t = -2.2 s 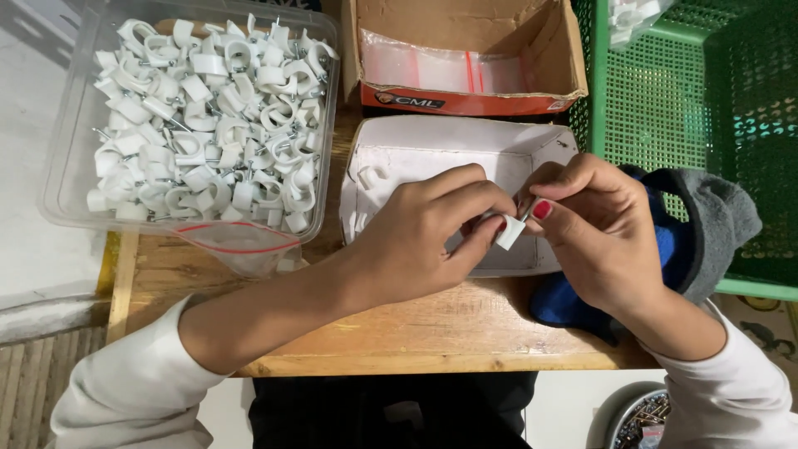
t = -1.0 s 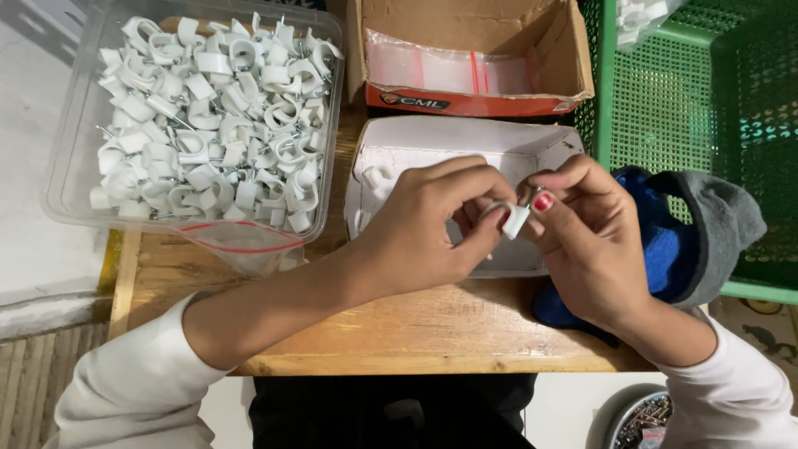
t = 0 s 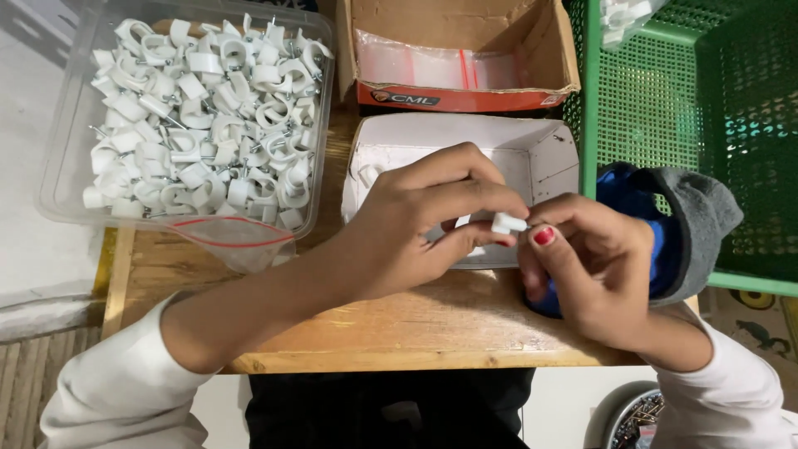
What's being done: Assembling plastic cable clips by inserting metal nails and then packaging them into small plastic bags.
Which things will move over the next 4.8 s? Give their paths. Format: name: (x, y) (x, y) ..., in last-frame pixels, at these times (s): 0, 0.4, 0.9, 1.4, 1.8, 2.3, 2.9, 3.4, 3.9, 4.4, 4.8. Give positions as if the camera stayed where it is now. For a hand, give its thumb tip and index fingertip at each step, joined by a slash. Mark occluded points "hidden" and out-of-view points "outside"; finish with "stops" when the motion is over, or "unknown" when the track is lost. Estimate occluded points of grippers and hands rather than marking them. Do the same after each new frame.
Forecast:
white plastic cable clip: (507, 223) (518, 230) (528, 233) (528, 228) (522, 277) (228, 291) hidden hidden hidden hidden hidden
metal nail: (527, 227) (526, 229) (545, 246) (540, 207) (547, 265) (267, 278) hidden hidden hidden hidden hidden
small clear zip bag with red seal: (239, 243) (239, 243) (239, 243) (239, 243) (239, 243) (246, 247) (238, 263) (244, 250) (259, 254) (250, 257) (241, 249)
left hand: (502, 234)/(526, 216) (502, 237)/(516, 224) (509, 247)/(554, 192) (494, 295)/(530, 203) (208, 327)/(146, 266) (295, 255)/(110, 226) (278, 259)/(98, 265) (211, 305)/(85, 251) (204, 273)/(135, 238) (195, 290)/(133, 240) (185, 339)/(191, 348)
right hand: (538, 227)/(526, 242) (532, 224)/(524, 244) (541, 243)/(535, 200) (534, 232)/(531, 231) (537, 278)/(537, 274) (265, 279)/(236, 285) (224, 256)/(219, 253) (230, 249)/(218, 242) (230, 250)/(215, 253) (238, 233)/(196, 246) (351, 178)/(362, 187)

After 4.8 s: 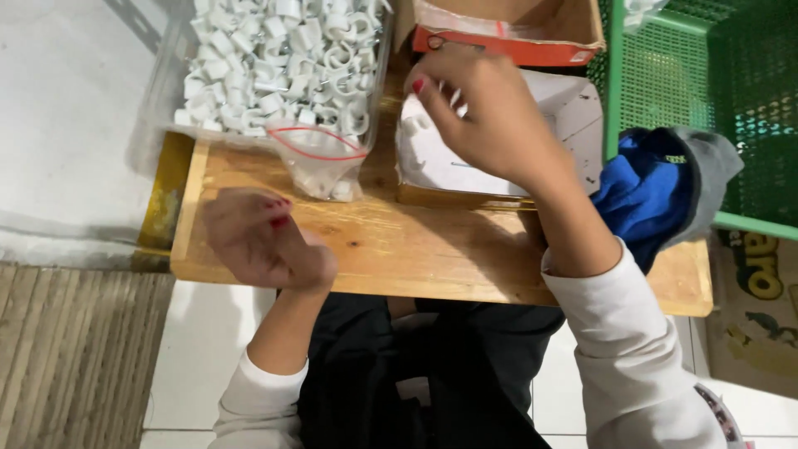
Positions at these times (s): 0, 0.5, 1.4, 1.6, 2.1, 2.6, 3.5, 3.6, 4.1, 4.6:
blue and gray cloth: (658, 190) (658, 190) (658, 190) (658, 190) (658, 190) (658, 190) (721, 272) (738, 294) (721, 345) (579, 246)
metal nail: hidden hidden hidden hidden hidden (610, 134) (586, 164) (588, 162) (595, 179) hidden
left hand: (270, 213)/(279, 215) (468, 127)/(497, 120) (479, 126)/(484, 111) (484, 127)/(479, 113) (507, 115)/(501, 91) (586, 142)/(591, 134) (563, 163)/(561, 168) (563, 160)/(562, 167) (572, 168)/(573, 181) (587, 190)/(575, 199)
right hand: (416, 88)/(420, 105) (431, 147)/(442, 158) (492, 135)/(497, 133) (497, 155)/(497, 164) (507, 135)/(507, 128) (603, 131)/(607, 128) outside outside (657, 226)/(647, 230) (574, 217)/(607, 210)

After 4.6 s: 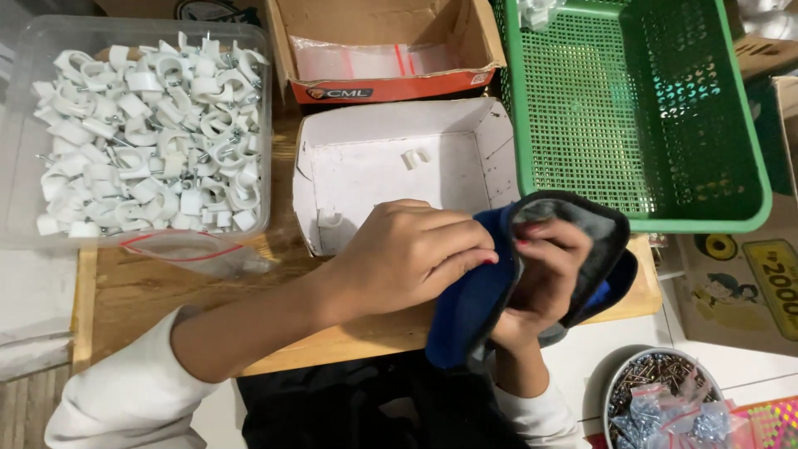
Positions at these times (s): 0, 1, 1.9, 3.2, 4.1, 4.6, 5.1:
blue and gray cloth: (517, 277) (516, 290) (515, 299) (525, 319) (605, 226) stops
metal nail: hidden hidden (498, 268) hidden (446, 183) hidden hidden
left hand: (492, 251)/(486, 256) (496, 268)/(462, 268) (508, 278)/(509, 273) (499, 308)/(508, 306) (421, 198)/(419, 168) (421, 218)/(406, 163) (407, 219)/(393, 158)
right hand: (495, 265)/(529, 249) (505, 260)/(510, 253) (514, 266)/(517, 280) (521, 285)/(516, 295) (657, 112)/(653, 82) (456, 199)/(457, 204) (421, 170)/(416, 180)

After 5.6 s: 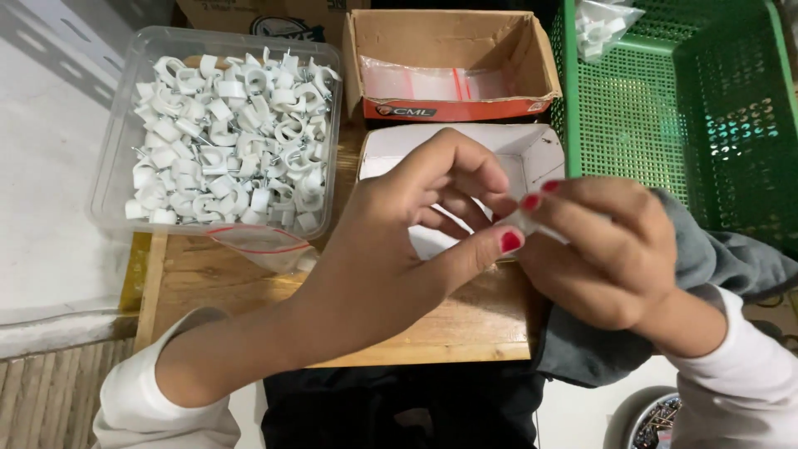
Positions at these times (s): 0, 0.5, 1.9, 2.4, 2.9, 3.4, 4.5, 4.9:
small clear zip bag with red seal: (264, 247) (264, 247) (264, 247) (264, 247) (268, 249) (263, 253) (244, 270) (252, 295)
metal nail: hidden (476, 200) (510, 245) hidden hidden hidden hidden hidden
white plastic cable clip: (521, 222) (470, 214) (497, 234) (434, 225) (390, 218) (402, 174) hidden hidden
left hand: (514, 235)/(493, 204) (462, 223)/(438, 229) (483, 249)/(482, 229) (305, 255)/(148, 220) (329, 224)/(181, 191) (321, 230)/(163, 217) (294, 290)/(137, 268) (216, 298)/(180, 254)
right hand: (524, 243)/(536, 246) (531, 201)/(503, 199) (508, 256)/(504, 242) (478, 253)/(480, 262) (406, 222)/(389, 210) (398, 188)/(381, 190) (419, 215)/(421, 201) (440, 240)/(428, 225)

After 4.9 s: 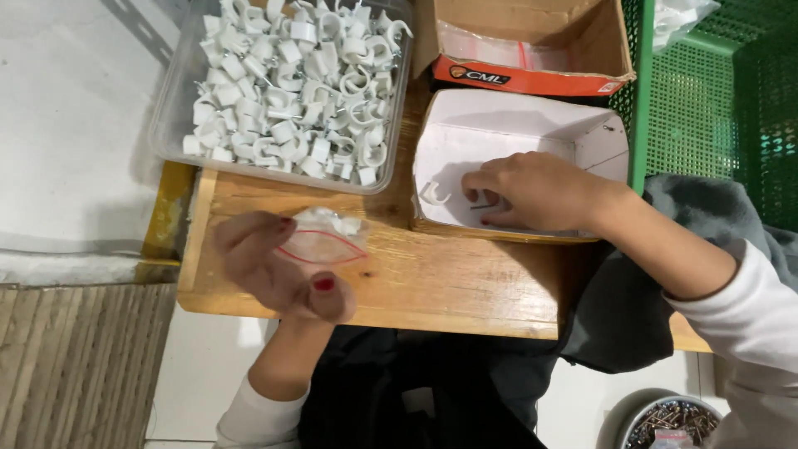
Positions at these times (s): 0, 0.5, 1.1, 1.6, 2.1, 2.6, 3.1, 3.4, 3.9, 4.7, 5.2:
small clear zip bag with red seal: (320, 239) (354, 200) (370, 206) (360, 207) stops
blue and gray cloth: (661, 268) (661, 268) (661, 268) (661, 268) (658, 266) (697, 227) (542, 243) (535, 257) (537, 271) stops
metal nail: (483, 206) (506, 195) (539, 179) (599, 199) (603, 205) (597, 201) hidden hidden hidden (570, 207) (577, 207)
left hand: (306, 231)/(270, 184) (347, 171)/(322, 99) (375, 174)/(298, 105) (595, 216)/(599, 203) (566, 206)/(581, 207) (562, 201)/(566, 208) (548, 197)/(536, 207) (545, 204)/(524, 225) (563, 210)/(554, 230) (551, 209)/(557, 212) (557, 214)/(557, 221)
right hand: (487, 215)/(475, 199) (482, 212)/(492, 203) (552, 189)/(549, 182) (603, 204)/(609, 199) (702, 178)/(749, 176) outside (590, 218)/(571, 193) (579, 202)/(567, 209) (580, 226)/(575, 237) (593, 217)/(579, 230) (586, 216)/(586, 234)

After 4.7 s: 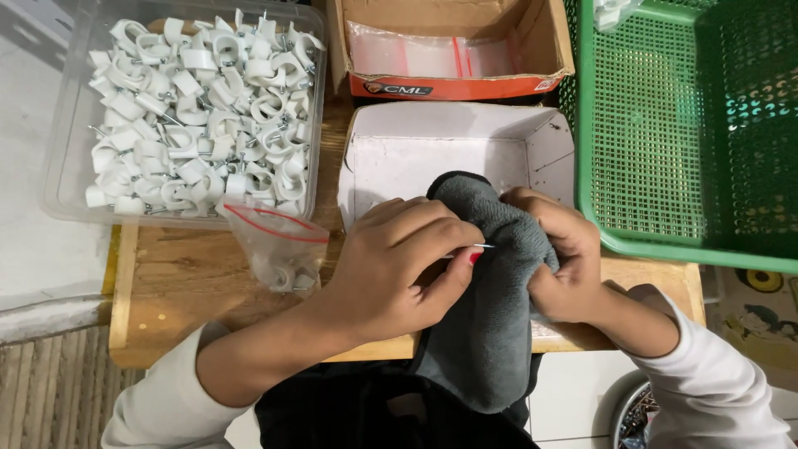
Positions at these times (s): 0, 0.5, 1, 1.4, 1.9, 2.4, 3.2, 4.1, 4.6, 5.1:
blue and gray cloth: (486, 293) (487, 295) (487, 293) (496, 275) (490, 281) (511, 261) (481, 290) (489, 304) (636, 348) (621, 259)
metal nail: (480, 246) (483, 248) (487, 250) (480, 250) (481, 270) (467, 246) hidden (496, 289) (485, 244) (487, 246)
left hand: (469, 242)/(475, 246) (478, 245)/(480, 253) (466, 242)/(460, 256) (463, 248)/(460, 251) (471, 260)/(476, 260) (464, 259)/(466, 241) (474, 270)/(460, 238) (482, 284)/(458, 269) (468, 255)/(463, 235) (470, 254)/(460, 235)
right hand: (518, 245)/(512, 254) (510, 245)/(517, 260) (528, 260)/(533, 259) (553, 229)/(552, 244) (517, 270)/(529, 258) (516, 283)/(524, 255) (502, 275)/(518, 268) (544, 296)/(562, 295) (761, 209)/(748, 202) (670, 232)/(666, 170)

